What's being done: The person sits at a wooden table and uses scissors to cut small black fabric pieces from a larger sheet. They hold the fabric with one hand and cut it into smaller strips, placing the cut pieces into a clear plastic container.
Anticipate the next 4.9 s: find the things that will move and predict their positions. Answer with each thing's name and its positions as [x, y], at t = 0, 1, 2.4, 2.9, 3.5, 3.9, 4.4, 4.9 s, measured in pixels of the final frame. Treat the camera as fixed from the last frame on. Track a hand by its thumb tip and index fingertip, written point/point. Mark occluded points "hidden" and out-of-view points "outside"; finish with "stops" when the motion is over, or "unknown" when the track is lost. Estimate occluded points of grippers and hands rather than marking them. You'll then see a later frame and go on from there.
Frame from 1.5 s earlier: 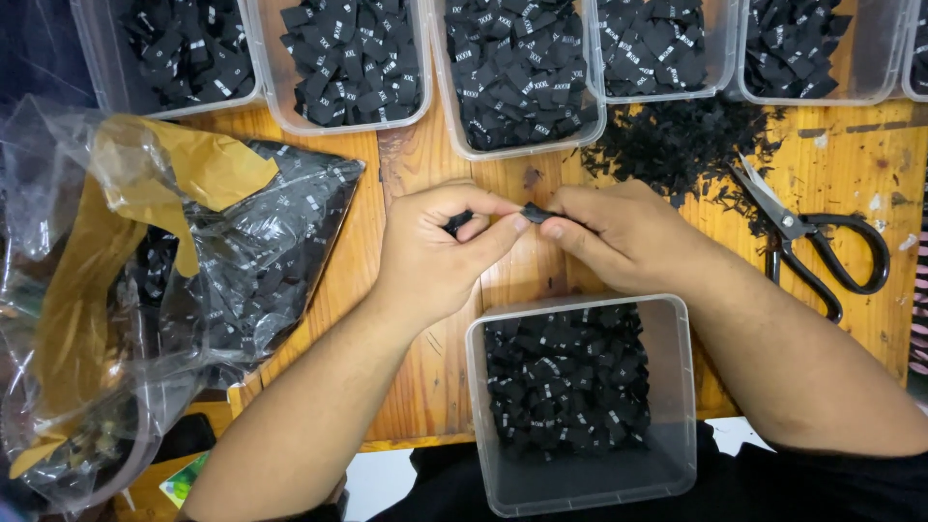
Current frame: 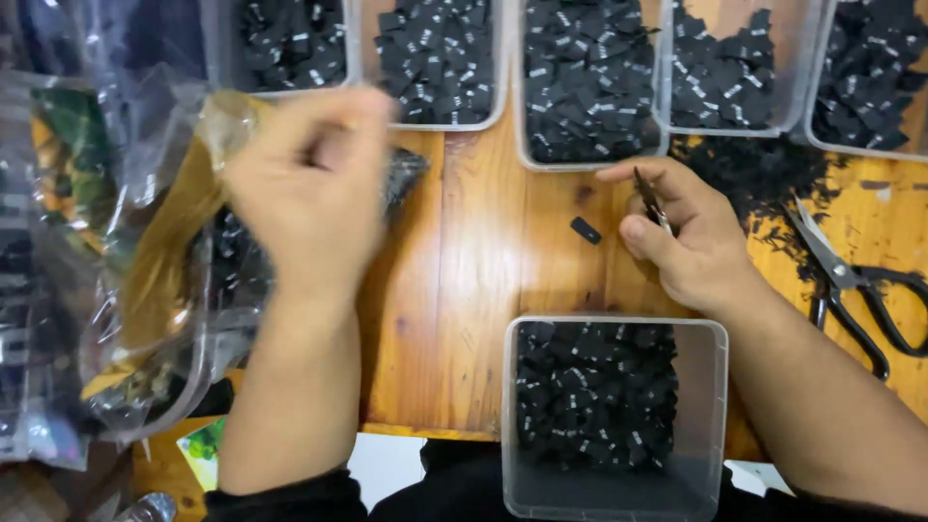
small black thread snips: [652, 203] [646, 224] [643, 211] [645, 209] [627, 207] [592, 216] [586, 221] [582, 223]
bunch of black fabric labels: hidden [546, 237] [540, 231] [537, 225] [524, 225] stops
small black fabric label: hidden hidden [576, 227] [577, 225] [576, 218] [565, 208] stops
left hand: [383, 108]/[390, 120] [548, 248]/[595, 210] [562, 236]/[590, 200] [559, 233]/[587, 199] [565, 220]/[573, 206] [558, 213]/[561, 200] [564, 217]/[563, 207] [562, 218]/[561, 208]
right hand: [626, 215]/[606, 177] [591, 237]/[590, 202] [602, 222]/[607, 229] [599, 221]/[599, 213] [616, 217]/[594, 225] [603, 225]/[588, 239] [597, 231]/[586, 239] [597, 228]/[586, 246]

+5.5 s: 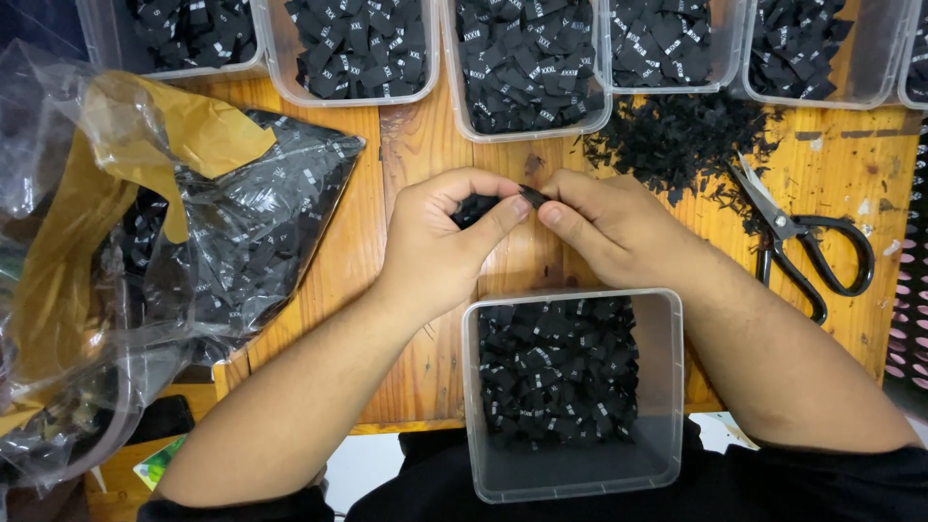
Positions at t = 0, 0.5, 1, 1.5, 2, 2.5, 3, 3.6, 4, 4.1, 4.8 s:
small black thread snips: [536, 197] [542, 198] [547, 176] [546, 176] [596, 200] [596, 202] [600, 218] [608, 199] [599, 202] stops
bunch of black fabric labels: [473, 209] [473, 211] [452, 191] [349, 149] [496, 219] [498, 222] [480, 215] [482, 219] [487, 224] [491, 228] [497, 233]
small black fabric label: [525, 191] [529, 198] [506, 167] hidden hidden hidden hidden hidden hidden hidden hidden
small black fabric label: hidden hidden hidden hidden hidden [540, 218] [520, 191] [540, 216] stops
left hand: [523, 196]/[522, 182] [520, 198]/[526, 182] [493, 180]/[498, 169] [350, 88]/[362, 17] [509, 233]/[542, 145] [539, 222]/[556, 182] [526, 204]/[529, 208] [532, 214]/[533, 209] [536, 220]/[541, 213] [540, 219]/[548, 215] [545, 222]/[553, 230]
right hand: [547, 203]/[539, 221] [552, 193]/[542, 215] [565, 186]/[550, 215] [560, 190]/[540, 206] [550, 214]/[543, 187] [546, 227]/[551, 215] [540, 215]/[540, 207] [550, 210]/[554, 197] [549, 213]/[550, 207] stops

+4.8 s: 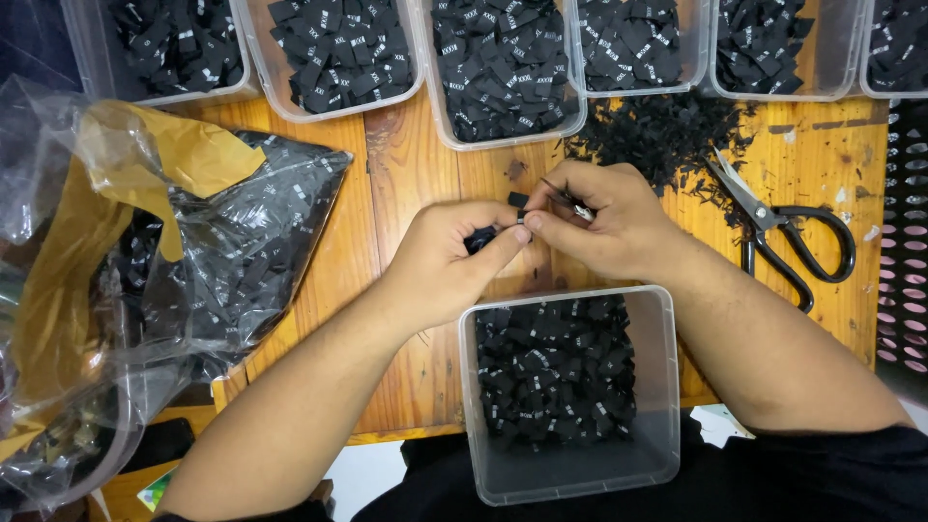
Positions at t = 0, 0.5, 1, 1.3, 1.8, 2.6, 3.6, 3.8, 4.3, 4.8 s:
bunch of black fabric labels: [480, 238] [480, 238] [480, 238] [486, 242] [489, 244] [480, 237] [447, 220] [447, 223] [459, 228] [449, 218]
left hand: [525, 224]/[534, 232] [520, 228]/[526, 237] [520, 227]/[525, 238] [523, 236]/[522, 245] [526, 237]/[523, 247] [514, 233]/[507, 247] [502, 204]/[504, 202] [501, 210]/[501, 208] [514, 219]/[512, 216] [506, 203]/[507, 198]

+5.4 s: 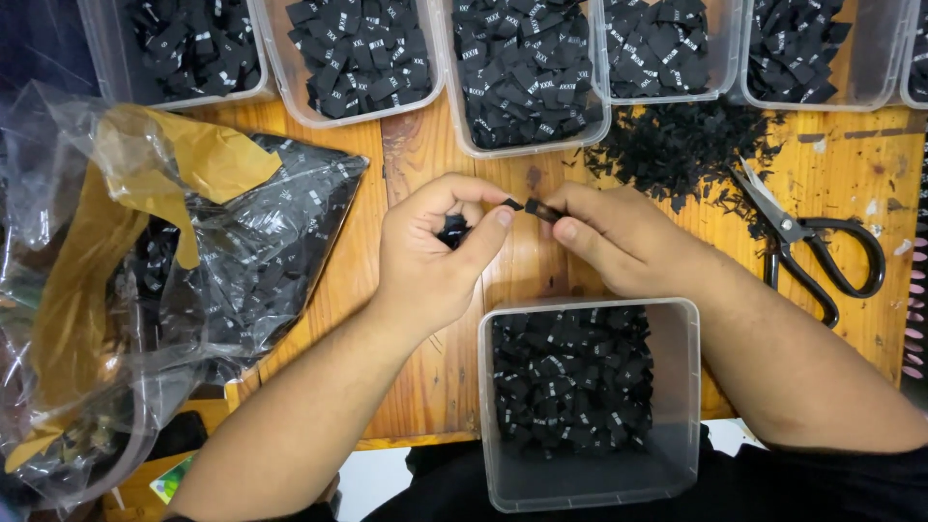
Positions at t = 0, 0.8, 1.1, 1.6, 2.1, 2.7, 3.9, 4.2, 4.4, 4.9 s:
bunch of black fabric labels: [452, 229] [460, 232] [466, 235] [471, 238] [473, 239] [474, 237] [488, 245] stops
small black fabric label: [513, 204] [514, 211] [520, 214] [525, 218] [528, 220] [529, 219] [537, 232] stops
left hand: [507, 205]/[505, 195] [508, 213]/[507, 205] [513, 219]/[514, 211] [521, 221]/[521, 209] [524, 220]/[524, 211] [522, 218]/[525, 214] [532, 235]/[533, 235] stops

